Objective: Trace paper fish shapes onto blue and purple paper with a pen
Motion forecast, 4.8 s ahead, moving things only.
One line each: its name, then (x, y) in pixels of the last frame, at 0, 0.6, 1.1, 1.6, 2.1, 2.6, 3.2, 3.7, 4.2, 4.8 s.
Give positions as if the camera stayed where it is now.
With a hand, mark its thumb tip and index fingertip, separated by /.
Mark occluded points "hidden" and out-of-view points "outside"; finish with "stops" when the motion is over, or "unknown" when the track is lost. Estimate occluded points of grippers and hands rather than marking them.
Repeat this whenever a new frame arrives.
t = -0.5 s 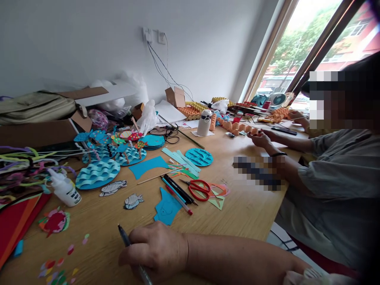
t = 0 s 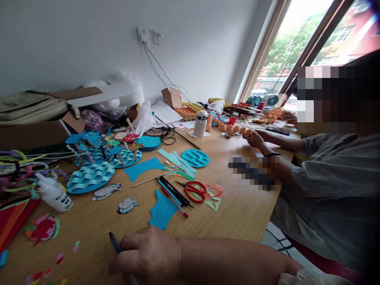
clear pen with black ends: (122, 257) (143, 249) (142, 249) (140, 242) (143, 239) (144, 237) (149, 233) (176, 180) (169, 197) (180, 207)
large blue paper offcut with curved edge: (144, 166) (144, 166) (144, 166) (148, 164) (148, 168) (148, 168) (139, 159) (111, 244) (144, 265) (144, 265)
right hand: (120, 279)/(111, 270) (135, 238)/(124, 240) (136, 244)/(126, 249) (133, 246)/(128, 248) (138, 237)/(130, 241) (139, 232)/(131, 237) (143, 223)/(134, 229) (158, 177)/(160, 180) (156, 197)/(156, 197) (175, 207)/(170, 205)

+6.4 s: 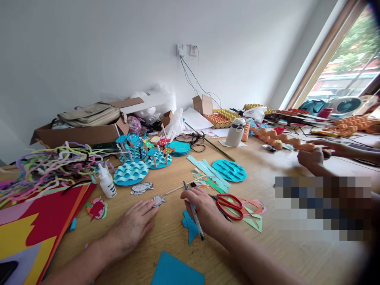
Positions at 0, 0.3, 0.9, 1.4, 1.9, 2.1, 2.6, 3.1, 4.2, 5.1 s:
clear pen with black ends: (194, 211) (195, 210) (196, 210) (197, 213) (196, 215) (196, 221) (193, 229) (189, 233) (207, 211) (208, 209)
large blue paper offcut with curved edge: (175, 272) (175, 272) (175, 272) (175, 272) (175, 272) (175, 272) (175, 272) (175, 272) (175, 272) outside
short round white paper fish: (157, 201) (157, 196) (163, 185) stops
long striped white paper fish: (141, 188) (141, 188) (141, 188) (142, 188) (144, 187) (144, 186) (144, 188) (136, 198) (169, 211) (174, 207)
left hand: (149, 221)/(159, 210) (154, 216)/(159, 203) (164, 203)/(168, 193) (136, 190)/(142, 187) (145, 193)/(144, 187) (144, 192)/(144, 187) (146, 190)/(146, 185) (131, 193)/(138, 193) outside outside
right hand: (189, 204)/(182, 203) (190, 203)/(183, 202) (191, 202)/(184, 203) (190, 203)/(183, 205) (188, 206)/(183, 209) (187, 209)/(180, 214) (183, 216)/(176, 222) (171, 227)/(169, 227) (182, 204)/(185, 202) (184, 203)/(187, 201)

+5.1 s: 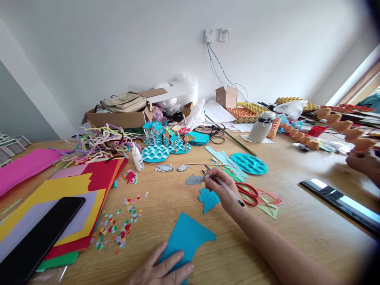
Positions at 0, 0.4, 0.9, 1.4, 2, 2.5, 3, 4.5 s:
clear pen with black ends: (225, 186) (223, 187) (225, 184) (237, 174) (219, 236) (194, 262) (189, 241) (181, 241)
large blue paper offcut with curved edge: (184, 243) (180, 235) (172, 245) (177, 236) (168, 251) (169, 257) (168, 259) (167, 248)
long striped white paper fish: (195, 180) (195, 180) (199, 173) (212, 163) (180, 215) (164, 262) (165, 259) (157, 248)
left hand: outside/(194, 282) outside/(185, 264) (205, 238)/(209, 214) (198, 224)/(206, 207) (136, 233)/(135, 243) (147, 276)/(161, 272) outside/(163, 279) (143, 261)/(156, 255)
right hand: (204, 179)/(206, 178) (203, 178)/(206, 178) (207, 176)/(210, 176) (220, 165)/(223, 166) (199, 222)/(198, 233) (179, 254)/(176, 266) (179, 234)/(173, 237) (167, 236)/(163, 240)

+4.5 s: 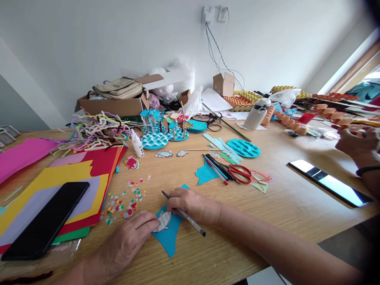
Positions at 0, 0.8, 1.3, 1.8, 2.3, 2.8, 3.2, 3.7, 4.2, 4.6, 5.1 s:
clear pen with black ends: (184, 214) (183, 212) (184, 211) (184, 211) (192, 201) (186, 211) (184, 222) (193, 213) (200, 236) (188, 234) (191, 211)
left hand: (151, 229)/(163, 225) (148, 257)/(160, 241) (148, 253)/(162, 239) (149, 241)/(165, 230) (146, 242)/(165, 230) (147, 239)/(165, 230) (154, 226)/(167, 230) (160, 222)/(164, 230) (166, 220)/(165, 228) (165, 218)/(165, 226) (157, 224)/(170, 226)
right hand: (171, 210)/(168, 214) (169, 210)/(167, 214) (170, 210)/(168, 213) (171, 210)/(168, 213) (178, 202)/(173, 204) (173, 209)/(169, 212) (172, 217)/(168, 219) (174, 208)/(172, 212) (176, 230)/(173, 237) (167, 229)/(167, 230) (178, 213)/(172, 207)

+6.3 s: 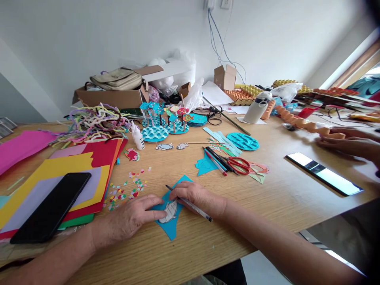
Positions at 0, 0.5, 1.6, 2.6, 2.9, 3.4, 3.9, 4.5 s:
clear pen with black ends: (189, 203) (190, 203) (189, 203) (191, 228) (191, 218) (195, 213) (190, 216) (189, 217)
left hand: (154, 214)/(170, 217) (154, 216)/(170, 219) (153, 217)/(169, 219) (167, 208)/(168, 216) (165, 210)/(167, 209) (165, 216)/(169, 209) stops
right hand: (176, 200)/(170, 203) (177, 201)/(170, 205) (176, 199)/(170, 203) (171, 221)/(170, 221) (172, 214)/(171, 216) (178, 212)/(175, 212) (175, 213)/(172, 213) (174, 213)/(171, 214)

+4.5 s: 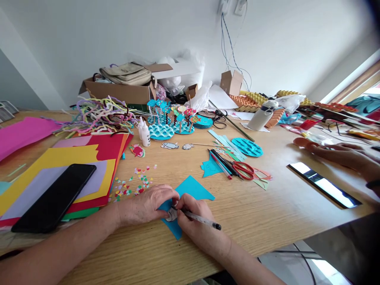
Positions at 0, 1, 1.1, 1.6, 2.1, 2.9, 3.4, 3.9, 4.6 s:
clear pen with black ends: (197, 218) (195, 224) (194, 225) (193, 231) (195, 236) (204, 233) (209, 225) stops
left hand: (173, 216)/(177, 208) (171, 205)/(181, 207) (172, 205)/(181, 207) (172, 209)/(181, 206) (172, 214)/(179, 205) (174, 214)/(179, 208) (177, 215)/(180, 216) (177, 213)/(179, 218) (176, 212)/(182, 223)
right hand: (181, 212)/(178, 213) (178, 218)/(173, 217) (178, 218)/(172, 218) (177, 224)/(173, 224) (178, 228)/(173, 228) (186, 227)/(181, 228) (191, 222)/(188, 225) (191, 221)/(187, 224) (194, 224)/(188, 224)

